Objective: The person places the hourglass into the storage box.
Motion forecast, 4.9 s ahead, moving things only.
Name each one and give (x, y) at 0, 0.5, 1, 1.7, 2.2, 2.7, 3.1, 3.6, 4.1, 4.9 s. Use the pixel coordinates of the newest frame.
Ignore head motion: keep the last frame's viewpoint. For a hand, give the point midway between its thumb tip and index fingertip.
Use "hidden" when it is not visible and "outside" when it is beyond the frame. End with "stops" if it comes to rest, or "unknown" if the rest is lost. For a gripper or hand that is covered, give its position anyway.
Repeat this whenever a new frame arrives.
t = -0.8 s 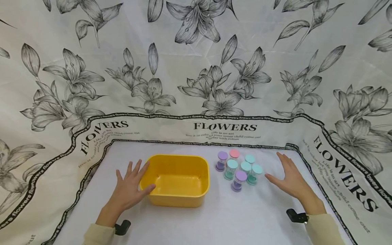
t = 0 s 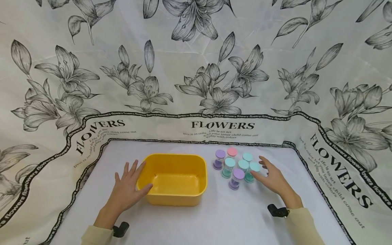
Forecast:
teal hourglass: (252, 172) (252, 172) (254, 173) (259, 164) (249, 156) (226, 154) (201, 162) (188, 152) (174, 143) (158, 156)
left hand: (156, 172) (155, 172) (156, 172) (158, 172) (153, 170) (148, 173) (140, 183) (140, 183) (141, 173) (140, 174)
right hand: (261, 163) (257, 167) (260, 169) (266, 160) (256, 153) (233, 152) (207, 158) (194, 147) (179, 140) (164, 154)

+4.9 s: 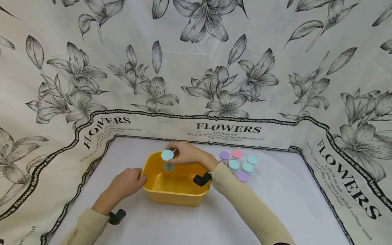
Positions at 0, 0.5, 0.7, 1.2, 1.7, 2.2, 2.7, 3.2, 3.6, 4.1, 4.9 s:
teal hourglass: (168, 161) (164, 168) (163, 170) (161, 172) (161, 171) (166, 171) stops
right hand: (173, 158) (169, 167) (167, 169) (165, 170) (165, 168) (171, 161) (208, 145) (255, 144) (263, 150) (261, 156) (258, 159)

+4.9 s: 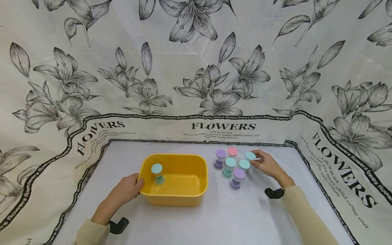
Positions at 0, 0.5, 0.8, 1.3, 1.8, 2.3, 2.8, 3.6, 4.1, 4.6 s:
teal hourglass: (248, 160) (258, 145) (246, 137) (205, 144) (174, 161) (164, 176) (162, 183) stops
right hand: (255, 156) (265, 139) (253, 131) (210, 138) (180, 156) (171, 172) (168, 180) (163, 182) (166, 180) (171, 167)

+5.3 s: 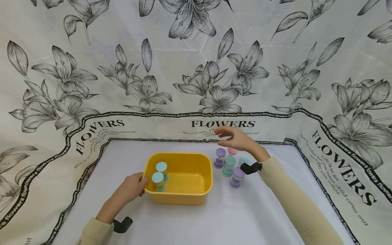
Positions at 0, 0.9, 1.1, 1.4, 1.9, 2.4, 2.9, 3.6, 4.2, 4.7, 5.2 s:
pink hourglass: (232, 154) (232, 154) (232, 153) (232, 153) (236, 144) (229, 129) (199, 136) (178, 161) (173, 170) stops
right hand: (222, 137) (237, 148) (237, 149) (237, 150) (243, 139) (235, 124) (207, 130) (183, 156) (178, 165) stops

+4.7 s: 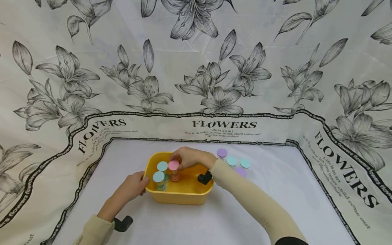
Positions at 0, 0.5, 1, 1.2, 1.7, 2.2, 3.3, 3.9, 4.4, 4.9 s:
teal hourglass: (244, 167) (244, 167) (244, 167) (244, 167) (244, 167) (244, 167) (244, 167) (244, 169) (244, 177) (249, 167)
right hand: (179, 167) (180, 167) (179, 168) (179, 167) (187, 158) (218, 150) (252, 161) (251, 163) (251, 167) (258, 155)

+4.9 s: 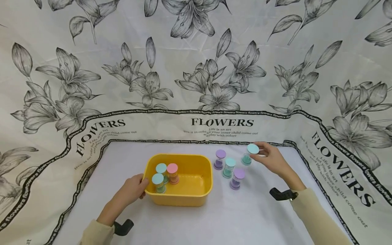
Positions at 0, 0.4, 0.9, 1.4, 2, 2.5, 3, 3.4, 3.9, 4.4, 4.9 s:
teal hourglass: (249, 154) (236, 137) (209, 135) (185, 152) (173, 171) (171, 176) (171, 179) stops
right hand: (257, 149) (242, 133) (214, 132) (189, 149) (178, 168) (176, 173) (177, 176) (176, 176) (177, 177) (177, 177) (176, 166)

